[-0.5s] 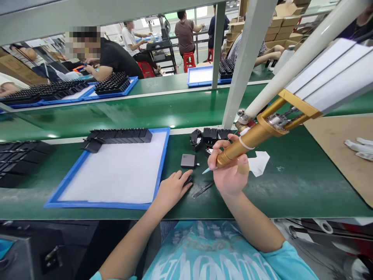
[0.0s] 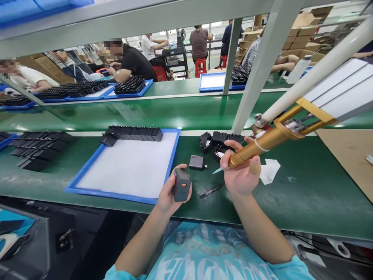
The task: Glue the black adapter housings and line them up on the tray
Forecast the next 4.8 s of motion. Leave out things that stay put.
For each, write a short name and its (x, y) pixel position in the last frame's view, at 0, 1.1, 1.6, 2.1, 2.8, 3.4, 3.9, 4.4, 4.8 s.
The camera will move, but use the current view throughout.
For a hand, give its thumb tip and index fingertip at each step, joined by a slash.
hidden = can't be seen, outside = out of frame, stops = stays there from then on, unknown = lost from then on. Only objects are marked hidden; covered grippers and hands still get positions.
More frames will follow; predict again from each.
gold glue dispenser with blue nozzle: (282, 131) (281, 130) (281, 129) (282, 129) (284, 129) (283, 136) (277, 134) (274, 136) (275, 133)
black adapter housing: (182, 185) (164, 133) stops
black adapter housing: (196, 162) (196, 162) (198, 162) (186, 182) (191, 190) (195, 186) (193, 185) (200, 183) (194, 178)
left hand: (175, 173)/(186, 167) (170, 134)/(167, 128) (201, 174)/(205, 157) (191, 189)/(188, 171) (194, 195)/(191, 181) (198, 191)/(195, 180) (199, 187)/(194, 177) (205, 185)/(201, 173) (197, 183)/(195, 171)
right hand: (256, 154)/(246, 140) (255, 153)/(246, 140) (255, 152)/(245, 140) (255, 153)/(245, 141) (253, 154)/(243, 141) (253, 163)/(233, 153) (247, 163)/(227, 146) (239, 166)/(222, 155) (253, 166)/(230, 142)

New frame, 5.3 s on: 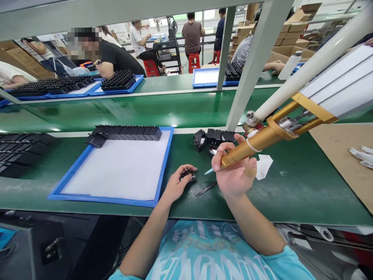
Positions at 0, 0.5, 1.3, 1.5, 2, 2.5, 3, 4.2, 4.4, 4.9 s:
black adapter housing: (188, 177) (187, 179) (191, 182) (191, 181) (185, 189) (173, 185) (108, 138) (101, 140) stops
black adapter housing: (200, 138) (200, 138) (200, 138) (200, 138) (200, 138) (200, 138) (200, 138) (200, 138) (196, 138) (180, 177)
left hand: (190, 173)/(194, 167) (189, 179)/(192, 168) (194, 178)/(193, 171) (193, 177)/(192, 170) (179, 175)/(188, 170) (166, 176)/(173, 168) (115, 139)/(108, 133) (192, 146)/(200, 127) (194, 143)/(200, 131) (181, 187)/(183, 165)
right hand: (255, 155)/(235, 138) (252, 154)/(238, 137) (253, 155)/(237, 140) (253, 155)/(238, 139) (248, 153)/(242, 139) (248, 153)/(241, 138) (248, 155)/(241, 138) (245, 152)/(241, 138) (243, 152)/(240, 139) (242, 154)/(240, 139)

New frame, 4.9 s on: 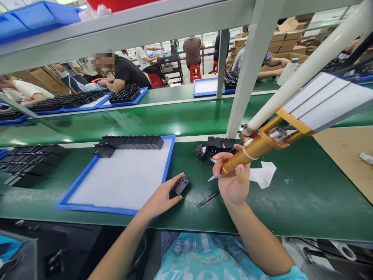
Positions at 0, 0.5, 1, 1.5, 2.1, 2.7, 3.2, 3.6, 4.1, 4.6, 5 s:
gold glue dispenser with blue nozzle: (269, 139) (270, 136) (269, 136) (263, 140) (262, 142) (256, 141) (257, 144) (258, 139) (267, 138) (270, 140) (270, 140)
black adapter housing: (181, 186) (185, 187) (186, 189) (188, 192) (190, 192) (194, 190) (196, 189) (189, 187) stops
left hand: (182, 196)/(184, 174) (189, 185)/(190, 174) (183, 187)/(187, 181) (191, 195)/(186, 184) (195, 195)/(191, 184) (199, 192)/(195, 179) (201, 192)/(197, 180) (194, 191)/(191, 180) (189, 179)/(193, 174) (194, 185)/(196, 182) (196, 189)/(196, 179)
right hand: (239, 164)/(236, 148) (240, 162)/(237, 149) (239, 162)/(236, 149) (236, 165)/(224, 147) (237, 168)/(222, 160) (229, 169)/(216, 149) (228, 173)/(215, 161) (237, 170)/(223, 144) (246, 164)/(234, 147) (249, 164)/(236, 148) (248, 163)/(236, 148)

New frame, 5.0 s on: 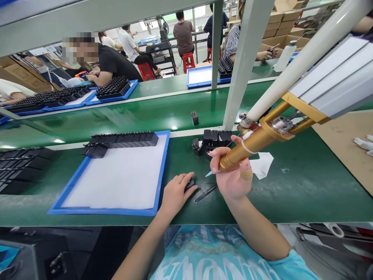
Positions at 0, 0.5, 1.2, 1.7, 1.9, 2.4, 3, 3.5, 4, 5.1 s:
gold glue dispenser with blue nozzle: (270, 131) (268, 130) (274, 130) (275, 129) (273, 131) (270, 132) (266, 131) (270, 135) (270, 132) (259, 132)
black adapter housing: (189, 184) (178, 182) (145, 165) (103, 150) (98, 152) (105, 151) stops
black adapter housing: (195, 118) (195, 118) (195, 118) (195, 118) (195, 118) (195, 118) (137, 111) (181, 179) (184, 181) (184, 187)
left hand: (193, 184)/(193, 175) (173, 173)/(180, 166) (146, 165)/(142, 153) (111, 153)/(96, 141) (106, 153)/(84, 145) (104, 142)/(78, 139) (159, 117)/(156, 113) (186, 184)/(183, 163) (185, 176)/(188, 168) (191, 189)/(187, 178)
right hand: (246, 158)/(233, 142) (246, 158)/(235, 140) (246, 157)/(237, 137) (246, 157)/(237, 137) (245, 157)/(237, 137) (244, 157)/(235, 137) (239, 158)/(233, 147) (238, 162)/(234, 148) (238, 161)/(236, 144) (231, 163)/(214, 144)

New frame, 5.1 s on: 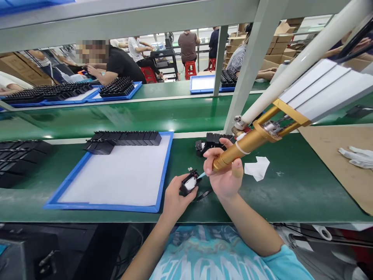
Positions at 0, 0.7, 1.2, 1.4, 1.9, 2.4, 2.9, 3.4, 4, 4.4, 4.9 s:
gold glue dispenser with blue nozzle: (262, 133) (261, 134) (259, 135) (258, 136) (265, 130) (318, 142) (283, 99) stops
black adapter housing: (189, 184) (186, 186) (192, 186) (192, 185) (184, 179) (188, 179) (186, 184) (182, 182) (183, 185) stops
black tweezers: (205, 194) (205, 194) (205, 194) (205, 194) (205, 194) (205, 194) (205, 194) (208, 189) (211, 185) (210, 188) (213, 189)
left hand: (194, 186)/(190, 176) (193, 187)/(189, 177) (201, 185)/(195, 174) (200, 184)/(195, 173) (192, 185)/(183, 168) (196, 186)/(190, 172) (199, 188)/(187, 176) (197, 189)/(185, 175) (199, 192)/(188, 176) stops
right hand: (238, 158)/(222, 143) (238, 161)/(221, 143) (231, 163)/(216, 153) (234, 164)/(217, 147) (246, 155)/(231, 139) (266, 162)/(277, 148) (256, 164)/(273, 148) (220, 191)/(214, 187) (203, 188)/(198, 185) (202, 191)/(197, 186) (202, 192)/(197, 188)

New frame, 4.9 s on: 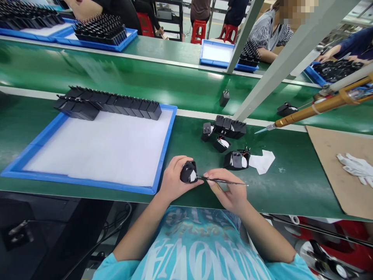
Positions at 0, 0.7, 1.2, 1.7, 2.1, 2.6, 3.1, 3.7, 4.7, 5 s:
black adapter housing: (189, 173) (185, 167) (186, 166) (186, 169) (188, 168) (190, 169) (191, 165) (190, 165) (168, 165) (164, 162)
black adapter housing: (224, 98) (224, 98) (224, 98) (193, 95) (196, 129) stops
black tweezers: (224, 181) (207, 184) (199, 172) stops
left hand: (202, 180)/(193, 161) (191, 173)/(189, 155) (182, 159)/(185, 150) (191, 169)/(194, 159) (192, 167)/(194, 160) (193, 167)/(193, 160) (193, 166)/(191, 158) (189, 157)/(190, 149) (157, 155)/(172, 143) (153, 152)/(166, 147)
right hand: (210, 182)/(207, 178) (209, 177)/(203, 176) (206, 124)/(202, 119) (190, 100)/(190, 95) (198, 137)/(192, 128) (252, 164)/(247, 155) (266, 166)/(268, 159) (269, 162)/(268, 155) (287, 111)/(314, 97) (283, 108)/(300, 103)

